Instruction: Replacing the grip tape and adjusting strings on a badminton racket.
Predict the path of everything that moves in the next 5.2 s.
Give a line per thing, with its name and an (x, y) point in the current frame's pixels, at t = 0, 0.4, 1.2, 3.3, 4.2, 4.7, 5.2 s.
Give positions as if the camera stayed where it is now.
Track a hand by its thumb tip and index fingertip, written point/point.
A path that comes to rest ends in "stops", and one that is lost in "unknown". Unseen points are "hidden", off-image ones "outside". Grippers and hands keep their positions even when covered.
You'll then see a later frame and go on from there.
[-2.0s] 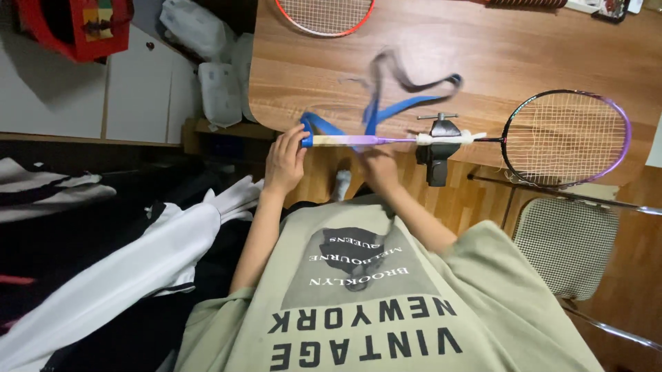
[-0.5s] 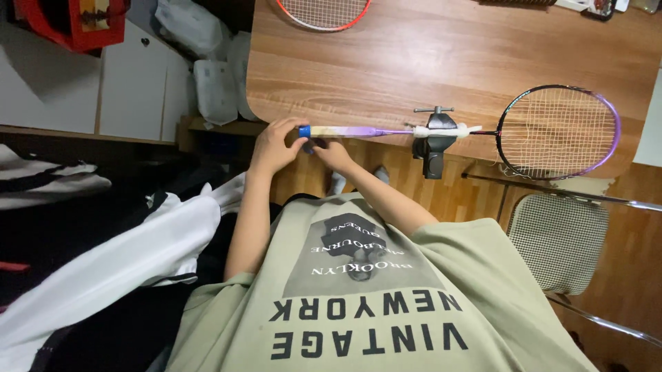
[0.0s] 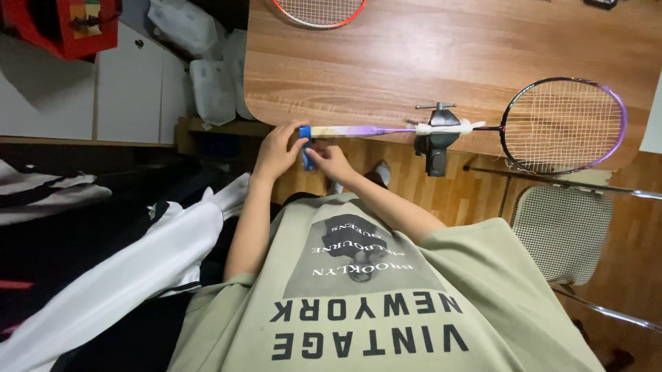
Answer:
purple and black badminton racket: (483, 128) (481, 127) (506, 127) (461, 118) (486, 115) (484, 117) (466, 119)
blue grip tape: (307, 152) (307, 155) (301, 70) (315, 76) (322, 90) (340, 57) (344, 65)
left hand: (306, 140)/(305, 122) (301, 149)/(305, 137) (298, 146)/(290, 136) (310, 137)/(301, 134) (307, 138)/(314, 120) (317, 130)/(313, 118) (316, 131)/(312, 117)

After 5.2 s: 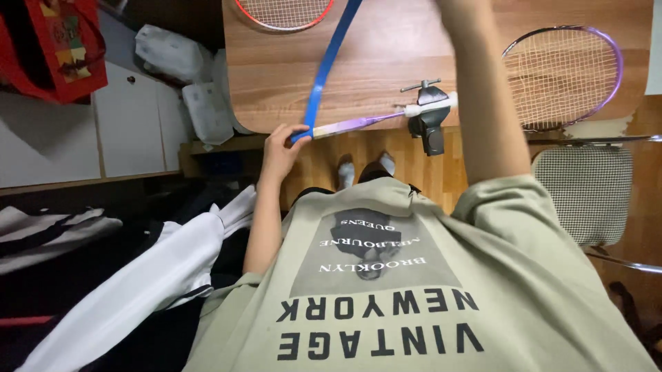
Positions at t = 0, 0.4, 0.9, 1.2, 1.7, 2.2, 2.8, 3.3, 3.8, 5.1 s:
purple and black badminton racket: (455, 101) (475, 93) (478, 94) (479, 95) (474, 92) (476, 94) (475, 94) (457, 101) (473, 92) (440, 111)
blue grip tape: (324, 70) (324, 73) (325, 84) (336, 99) (329, 103) (331, 105) (311, 110) (315, 62) (334, 83) (345, 83)

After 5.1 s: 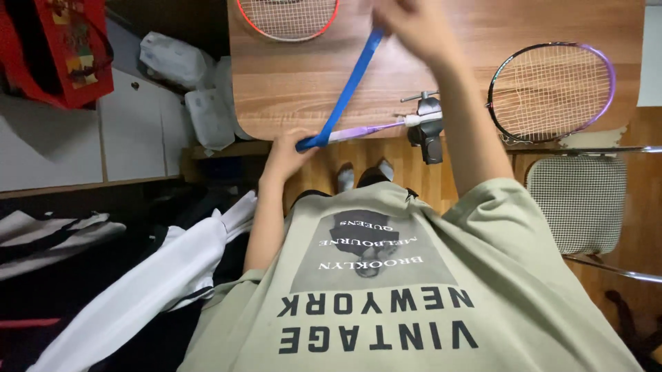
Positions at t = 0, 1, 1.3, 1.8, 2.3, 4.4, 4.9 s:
purple and black badminton racket: (441, 117) (475, 102) (476, 103) (482, 99) (478, 100) (445, 108) (479, 103)
blue grip tape: (350, 88) (333, 80) (333, 79) (335, 87) (338, 98) (342, 71) (343, 73)
left hand: (315, 149)/(315, 134) (322, 142)/(321, 124) (324, 137)/(323, 120) (325, 141)/(326, 124) (331, 139)/(328, 125) (333, 127)/(325, 111) (336, 136)/(336, 119)
right hand: (369, 30)/(370, 42) (326, 120)/(331, 116) (331, 141)/(335, 137) (331, 149)/(327, 156) (349, 60)/(343, 71) outside/(401, 9) (341, 155)/(350, 154)

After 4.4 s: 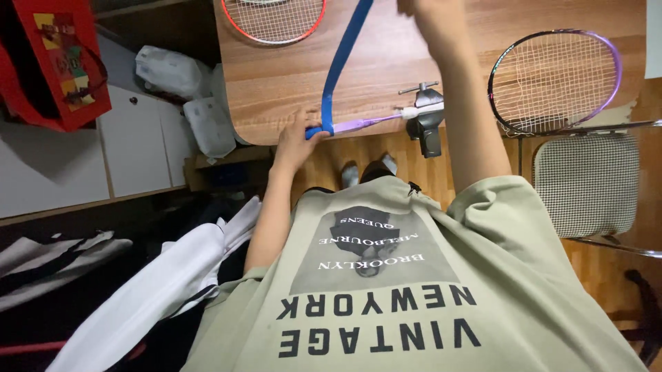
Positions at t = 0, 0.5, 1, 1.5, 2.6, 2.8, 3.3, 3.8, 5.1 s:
purple and black badminton racket: (442, 107) (477, 101) (478, 94) (476, 94) (474, 92) (477, 96) (468, 97) (471, 91) (477, 94)
blue grip tape: (333, 77) (335, 79) (315, 93) (335, 76) (325, 99) (337, 107) (317, 80) (313, 85) (320, 102)
left hand: (328, 134)/(319, 117) (332, 142)/(331, 125) (329, 141)/(331, 124) (329, 134)/(325, 126) (331, 131)/(333, 127) (330, 130)/(332, 124) (336, 126)/(330, 125) (336, 126)/(330, 125) (339, 142)/(339, 125)
right hand: (392, 2)/(389, 11) (340, 158)/(350, 157) (339, 149)/(334, 158) (396, 14)/(396, 36) (342, 150)/(334, 160) (347, 108)/(331, 117) (365, 34)/(368, 57) (340, 147)/(332, 145) (350, 145)/(344, 142)

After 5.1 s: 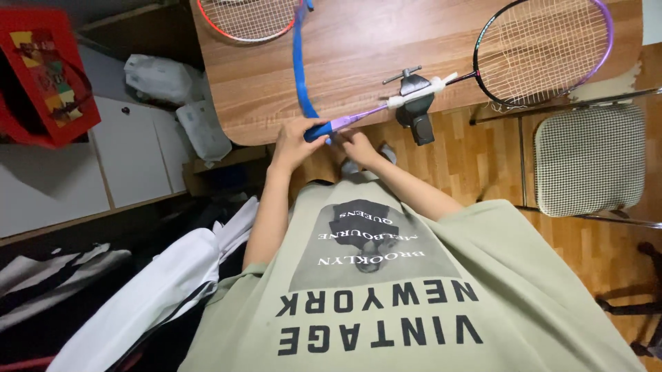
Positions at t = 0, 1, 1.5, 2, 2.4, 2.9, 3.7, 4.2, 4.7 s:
purple and black badminton racket: (458, 79) (452, 83) (455, 82) (454, 82) (449, 87) (450, 83) (447, 81) stops
blue grip tape: (304, 100) (319, 81) (327, 89) (327, 122) (324, 85) (324, 94) (337, 127) (330, 122) (322, 93)
left hand: (325, 139)/(323, 121) (328, 128)/(319, 114) (330, 137)/(328, 119) (326, 132)/(327, 120) (331, 121)/(323, 120) (332, 122)/(328, 116) (329, 139)/(324, 122) (325, 135)/(322, 120) (329, 121)/(322, 119)
right hand: (339, 140)/(333, 138) (353, 45)/(343, 47) (335, 140)/(335, 134) (342, 107)/(339, 123) (353, 100)/(341, 103) (343, 141)/(333, 130) (341, 140)/(336, 157) (330, 121)/(320, 132) (341, 90)/(331, 91)

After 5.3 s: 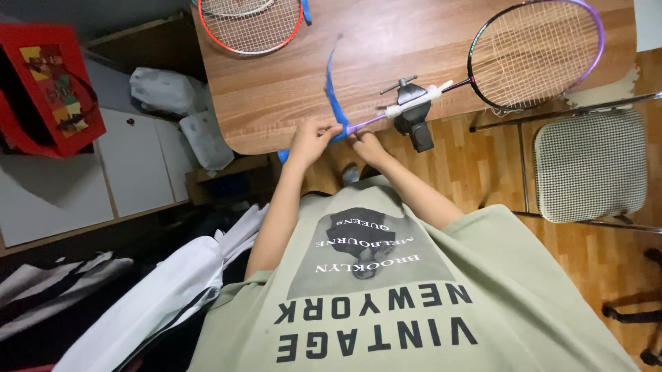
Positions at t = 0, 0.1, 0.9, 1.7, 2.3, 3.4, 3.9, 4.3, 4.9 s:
purple and black badminton racket: (453, 86) (455, 85) (452, 80) (446, 77) (452, 70) (457, 80) stops
blue grip tape: (337, 114) (340, 124) (346, 146) (339, 142) (348, 140) (351, 147) (356, 149) stops
left hand: (340, 131)/(337, 127) (342, 134)/(340, 132) (355, 154)/(356, 135) (345, 130)/(341, 136) (359, 148)/(350, 133) (363, 136)/(353, 128) (358, 137)/(361, 138) (361, 144)/(363, 139) (361, 143)/(362, 138)
right hand: (350, 140)/(345, 140) (355, 148)/(350, 153) (360, 128)/(353, 143) (356, 143)/(353, 126) (360, 143)/(351, 141) (403, 145)/(410, 134) (377, 150)/(376, 151) (370, 150)/(374, 137) (382, 154)/(389, 147)

